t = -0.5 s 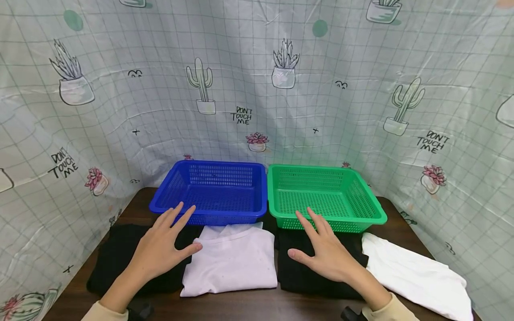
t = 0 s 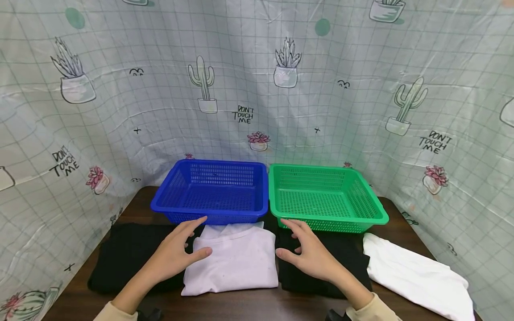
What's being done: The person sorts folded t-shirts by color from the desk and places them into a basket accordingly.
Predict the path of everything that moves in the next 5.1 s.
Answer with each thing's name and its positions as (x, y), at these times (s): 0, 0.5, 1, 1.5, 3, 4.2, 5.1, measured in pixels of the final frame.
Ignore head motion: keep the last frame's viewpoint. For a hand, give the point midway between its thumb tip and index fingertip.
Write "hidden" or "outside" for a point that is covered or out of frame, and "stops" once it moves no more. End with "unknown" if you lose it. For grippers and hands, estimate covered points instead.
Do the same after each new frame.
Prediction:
folded pale lilac-white t-shirt: (233, 260) (233, 260) (231, 260) (237, 260) (229, 253) (213, 182) (213, 195)
left hand: (213, 231) (214, 239) (214, 241) (220, 240) (212, 230) (199, 165) (201, 185)
right hand: (279, 232) (267, 236) (257, 240) (266, 240) (260, 229) (241, 166) (236, 185)

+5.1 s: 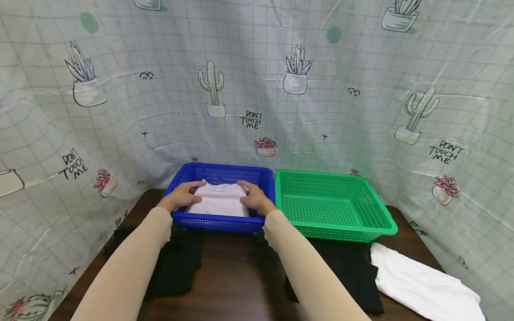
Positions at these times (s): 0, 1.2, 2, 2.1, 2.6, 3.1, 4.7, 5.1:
left hand: (207, 190) (209, 199) (212, 199) (212, 199) (210, 199) (219, 177) (390, 264) (380, 263)
right hand: (242, 190) (242, 199) (242, 200) (242, 200) (241, 201) (263, 189) (447, 285) (441, 280)

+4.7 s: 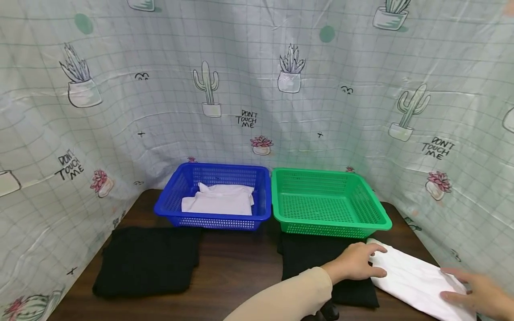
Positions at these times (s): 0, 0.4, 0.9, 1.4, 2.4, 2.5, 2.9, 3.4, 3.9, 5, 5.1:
folded white t-shirt: (418, 282) (417, 280) (411, 277) (411, 277) (346, 234) (328, 226) (272, 199) (232, 187) (219, 190) (218, 197) (217, 198)
left hand: (385, 259) (375, 258) (378, 260) (379, 256) (319, 214) (303, 207) (250, 185) (214, 175) (204, 181) (202, 190) (202, 190)
right hand: (440, 279) (435, 274) (424, 269) (420, 265) (367, 219) (350, 212) (297, 189) (258, 176) (244, 180) (240, 188) (240, 189)

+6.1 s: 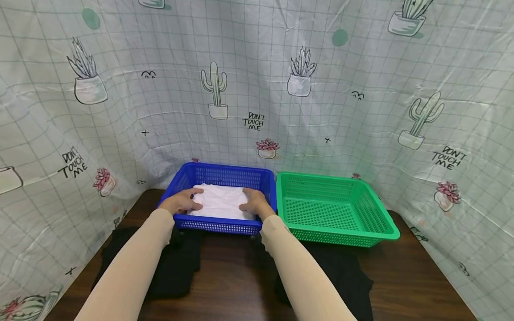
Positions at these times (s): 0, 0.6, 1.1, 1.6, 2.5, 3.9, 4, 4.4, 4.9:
folded black t-shirt: (332, 276) (332, 276) (332, 276) (332, 276) (332, 276) (330, 280) (329, 280) (329, 280) (346, 270)
left hand: (205, 198) (207, 200) (206, 200) (205, 193) (256, 218) (298, 259) (299, 259) (298, 260) (309, 245)
right hand: (244, 197) (244, 199) (243, 199) (243, 196) (322, 223) (349, 268) (347, 267) (349, 268) (367, 251)

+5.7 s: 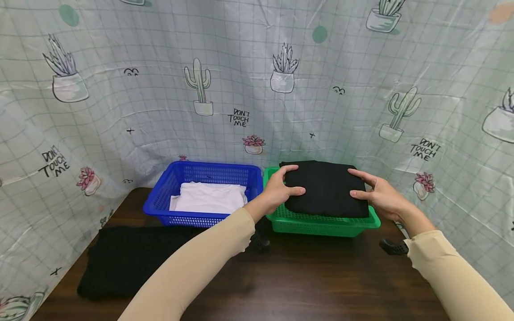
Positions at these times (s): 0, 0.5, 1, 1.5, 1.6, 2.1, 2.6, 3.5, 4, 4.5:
folded black t-shirt: (324, 189) (320, 195) (317, 200) (315, 203) (315, 203) stops
left hand: (303, 178) (299, 185) (299, 190) (298, 193) (298, 193) (295, 199) (294, 201) stops
right hand: (349, 180) (340, 187) (337, 193) (335, 195) (335, 196) (333, 200) (332, 203) stops

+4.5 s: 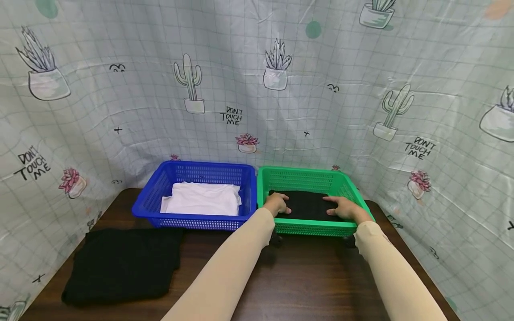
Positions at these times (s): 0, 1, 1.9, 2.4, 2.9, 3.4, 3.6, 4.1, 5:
folded black t-shirt: (123, 265) (123, 265) (123, 265) (123, 265) (123, 265) (123, 265) (123, 264) (124, 265) (147, 267)
left hand: (291, 202) (197, 189) (102, 241) (95, 246) (95, 250) (100, 251) (101, 251) (103, 251) (127, 251)
right hand: (325, 204) (281, 200) (201, 242) (188, 245) (184, 244) (174, 245) (171, 246) (168, 245) (188, 244)

